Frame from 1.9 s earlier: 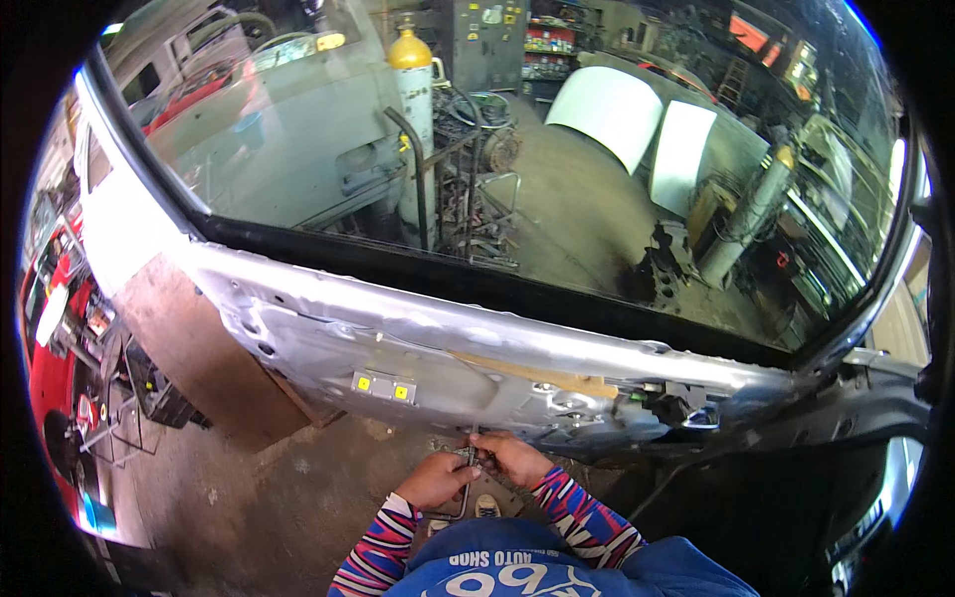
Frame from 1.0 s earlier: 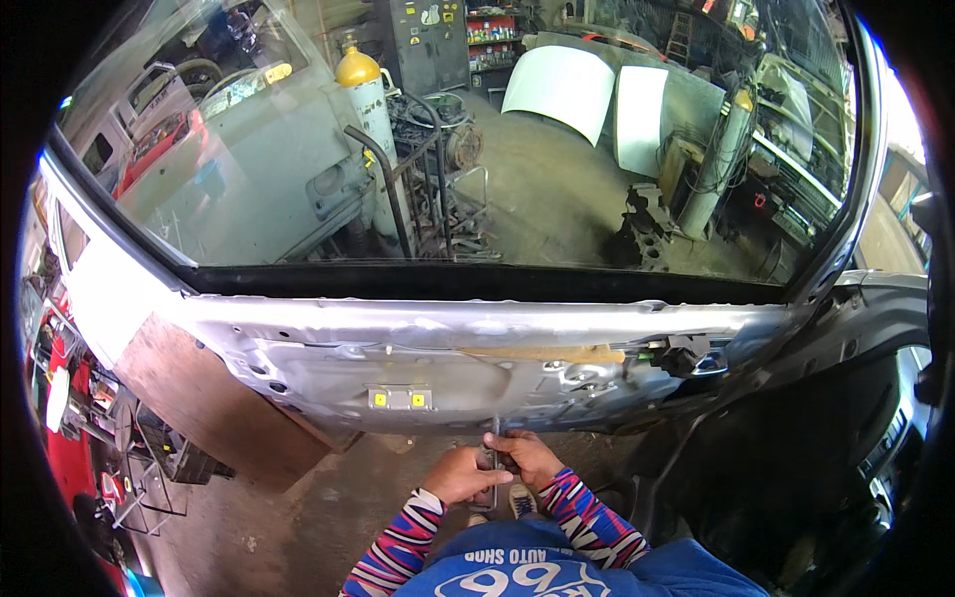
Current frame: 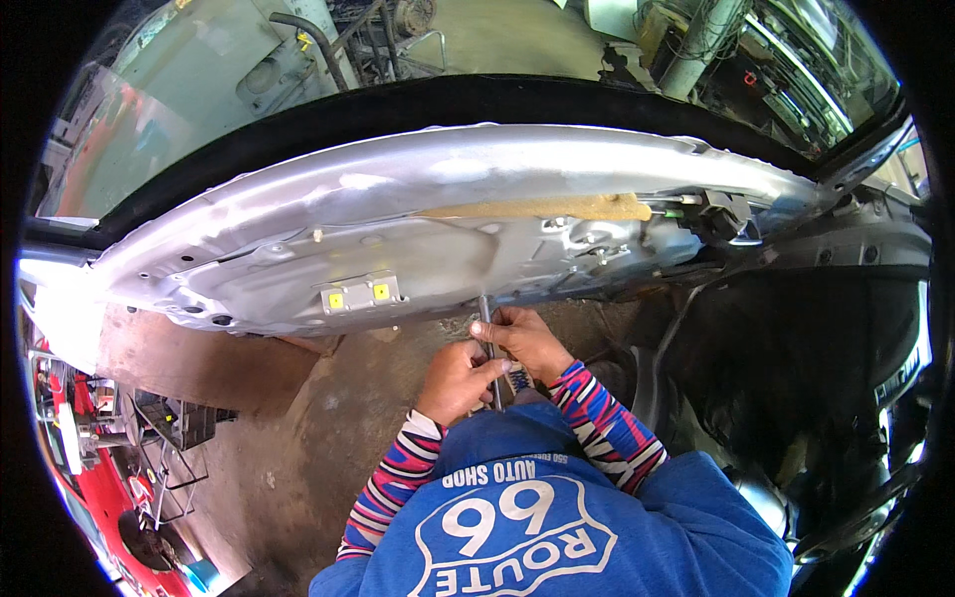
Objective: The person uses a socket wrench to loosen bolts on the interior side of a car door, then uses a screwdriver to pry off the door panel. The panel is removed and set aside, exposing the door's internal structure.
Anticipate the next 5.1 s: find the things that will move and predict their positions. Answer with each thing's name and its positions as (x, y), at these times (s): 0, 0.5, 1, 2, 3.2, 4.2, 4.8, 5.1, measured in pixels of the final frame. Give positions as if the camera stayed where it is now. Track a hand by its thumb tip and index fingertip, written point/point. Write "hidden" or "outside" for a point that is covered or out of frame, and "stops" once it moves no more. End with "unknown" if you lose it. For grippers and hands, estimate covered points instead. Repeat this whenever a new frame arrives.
L-shaped metal socket wrench: (492, 361) (494, 361) (498, 366) (494, 368) (478, 364) (414, 335) (501, 348) (490, 347)
left hand: (509, 362)/(496, 373) (507, 360)/(494, 374) (506, 354)/(505, 365) (505, 354)/(499, 361) (485, 369)/(485, 378) (427, 345)/(415, 326) (472, 377)/(463, 357) (466, 373)/(457, 349)
right hand: (475, 321)/(478, 328) (477, 319)/(486, 328) (483, 313)/(480, 324) (471, 311)/(479, 323) (501, 293)/(509, 296) (529, 325)/(510, 318) (579, 272)/(552, 320) (575, 274)/(553, 321)

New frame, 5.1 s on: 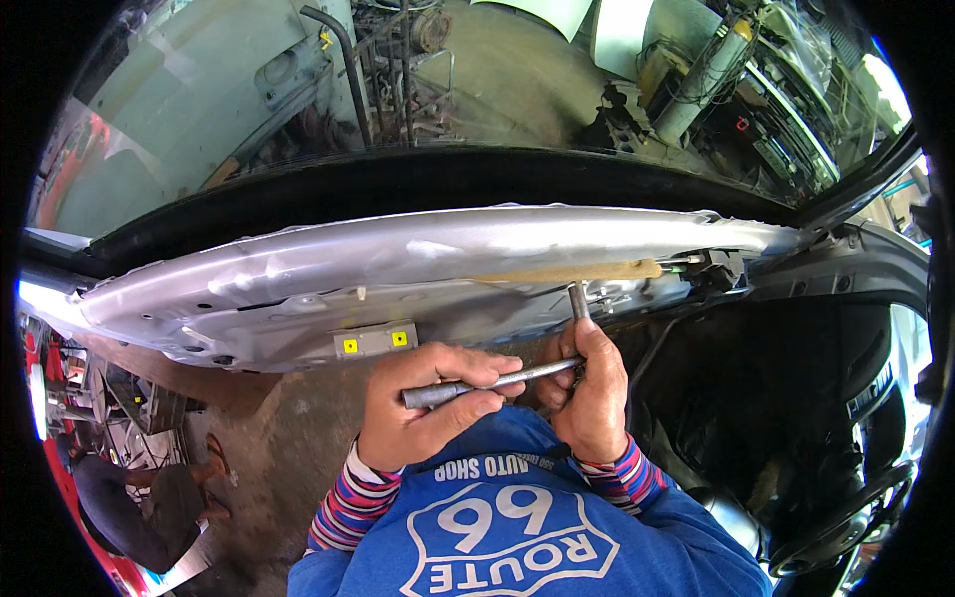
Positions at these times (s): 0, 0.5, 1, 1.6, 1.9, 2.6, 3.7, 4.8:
L-shaped metal socket wrench: (515, 378) (570, 319) (550, 326) (543, 321) (546, 321) (556, 321) (545, 368) (531, 352)
left hand: (499, 400)/(491, 379) (542, 379)/(521, 354) (505, 362)/(491, 351) (525, 351)/(491, 344) (540, 353)/(502, 343) (543, 348)/(504, 342) (434, 421)/(444, 422) (482, 324)/(477, 352)
right hand: (590, 316)/(568, 357) (635, 275)/(623, 301) (614, 266)/(605, 296) (605, 267)/(590, 302) (610, 265)/(599, 301) (607, 256)/(583, 280) (599, 257)/(595, 298) (602, 258)/(596, 300)

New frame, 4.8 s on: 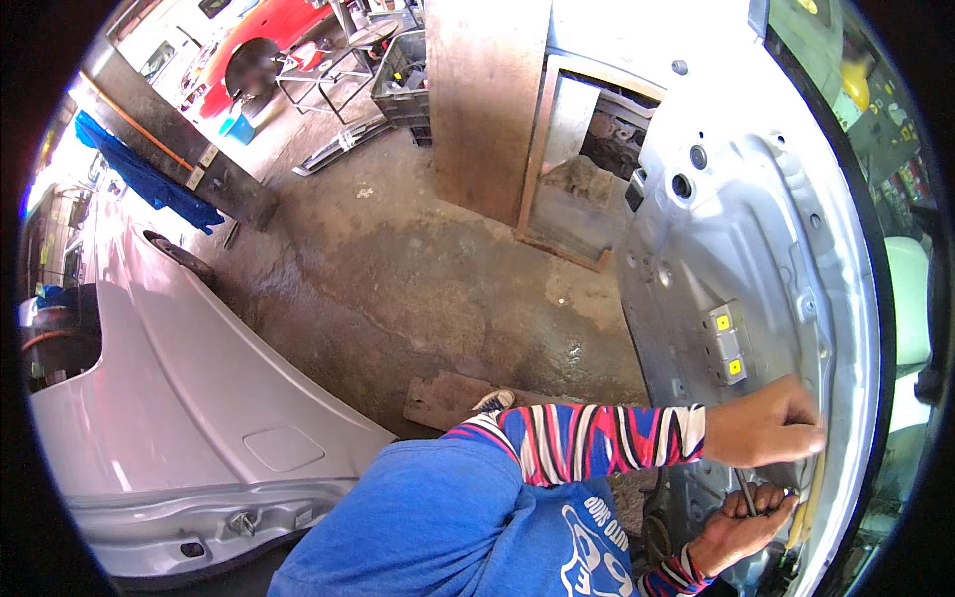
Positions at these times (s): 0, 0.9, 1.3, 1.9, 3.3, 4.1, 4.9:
L-shaped metal socket wrench: (743, 484) (743, 486) (740, 485) (745, 491) (732, 504) (723, 485) (734, 485)
left hand: (812, 449)/(772, 451) (822, 463)/(778, 459) (815, 441)/(771, 438) (797, 442)/(754, 438) (721, 503)/(719, 490) (710, 447)/(707, 455) (718, 448)/(729, 468)

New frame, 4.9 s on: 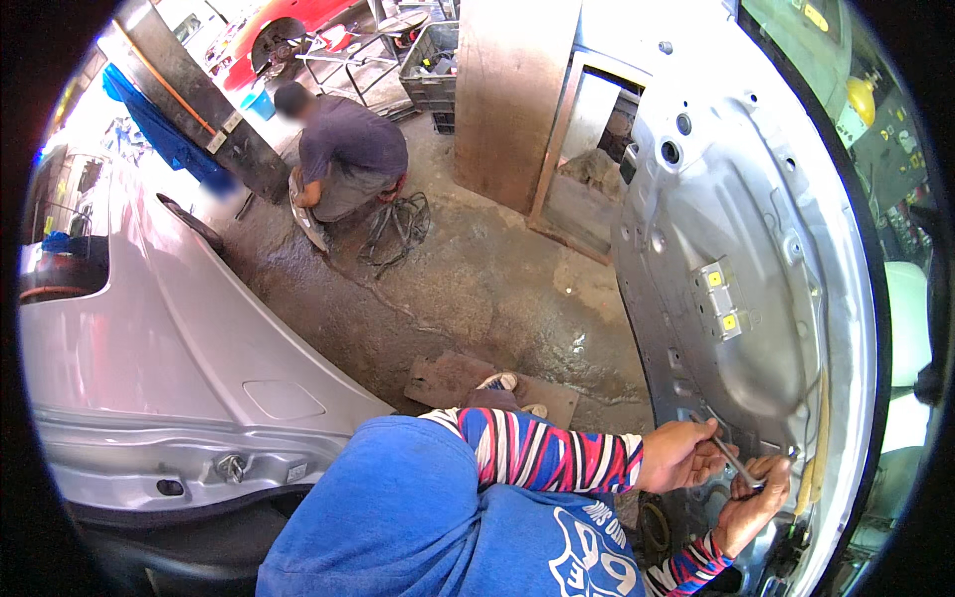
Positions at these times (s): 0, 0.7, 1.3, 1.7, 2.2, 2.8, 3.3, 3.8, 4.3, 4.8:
L-shaped metal socket wrench: (730, 455) (730, 449) (726, 485) (740, 475) (740, 484) (724, 483) (733, 491) stops
left hand: (714, 418)/(725, 439) (735, 456)/(716, 469) (679, 533)/(691, 506) (710, 512)/(735, 487) (743, 496)/(738, 511) (712, 518)/(700, 490) (702, 468)/(689, 516) (704, 519)/(700, 491) (700, 524)/(727, 461) (731, 510)/(707, 494)
right hand: (788, 464)/(762, 478) (745, 445)/(730, 438) (782, 459)/(752, 449) (791, 449)/(767, 431) (796, 456)/(773, 458) (797, 445)/(773, 450) (804, 450)/(782, 449) (799, 448)/(779, 445) (793, 453)/(768, 456) (773, 450)/(754, 457)

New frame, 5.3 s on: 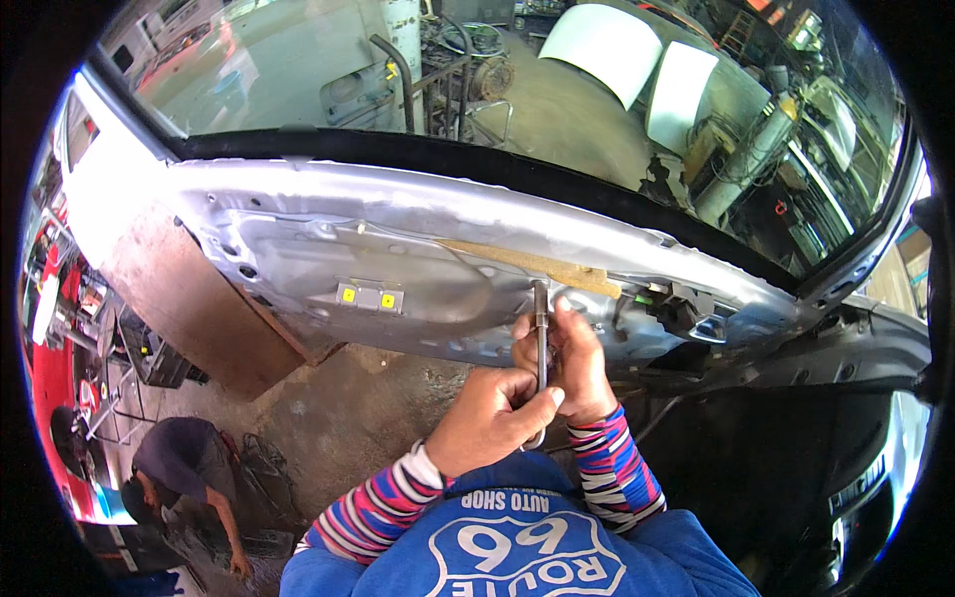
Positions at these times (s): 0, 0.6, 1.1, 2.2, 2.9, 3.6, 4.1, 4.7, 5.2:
L-shaped metal socket wrench: (542, 366) (540, 384) (537, 385) (541, 390) (535, 380) (523, 370) (532, 386) (529, 386) (519, 380)
left hand: (558, 396)/(537, 423) (558, 363)/(550, 387) (554, 364)/(546, 392) (516, 447)/(527, 442) (533, 418)/(544, 415) (540, 402)/(506, 407) (548, 385)/(529, 400) (554, 370)/(539, 394) (555, 373)/(527, 389)
right hand: (549, 305)/(524, 334) (548, 317)/(532, 337) (538, 312)/(530, 331) (544, 296)/(521, 324) (547, 297)/(515, 322) (525, 307)/(509, 334) (541, 309)/(508, 332) (544, 301)/(507, 313) (539, 298)/(509, 308)

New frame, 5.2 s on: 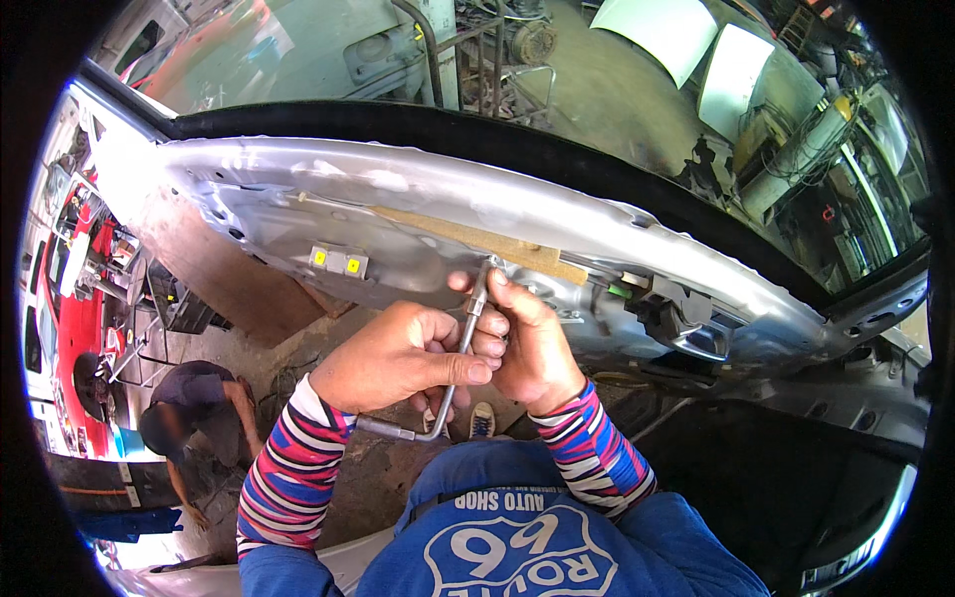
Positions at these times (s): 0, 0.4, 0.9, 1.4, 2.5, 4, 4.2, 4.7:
L-shaped metal socket wrench: (457, 366) (459, 368) (449, 331) (315, 281) (339, 288) (310, 280) (240, 265) (224, 236)
handful of small bolts: hidden hidden (503, 287) (512, 338) hidden hidden hidden hidden
left hand: (493, 366)/(468, 377) (486, 362)/(452, 358) (458, 350)/(443, 348) (337, 252)/(326, 256) (331, 237)/(335, 226) (322, 269)/(324, 259) (257, 246)/(260, 251) (248, 224)/(240, 247)
right hand: (494, 277)/(463, 284) (494, 275)/(482, 288) (519, 265)/(459, 278) (507, 297)/(463, 318) outside (369, 301)/(388, 289) (367, 286)/(395, 283) (375, 265)/(396, 295)

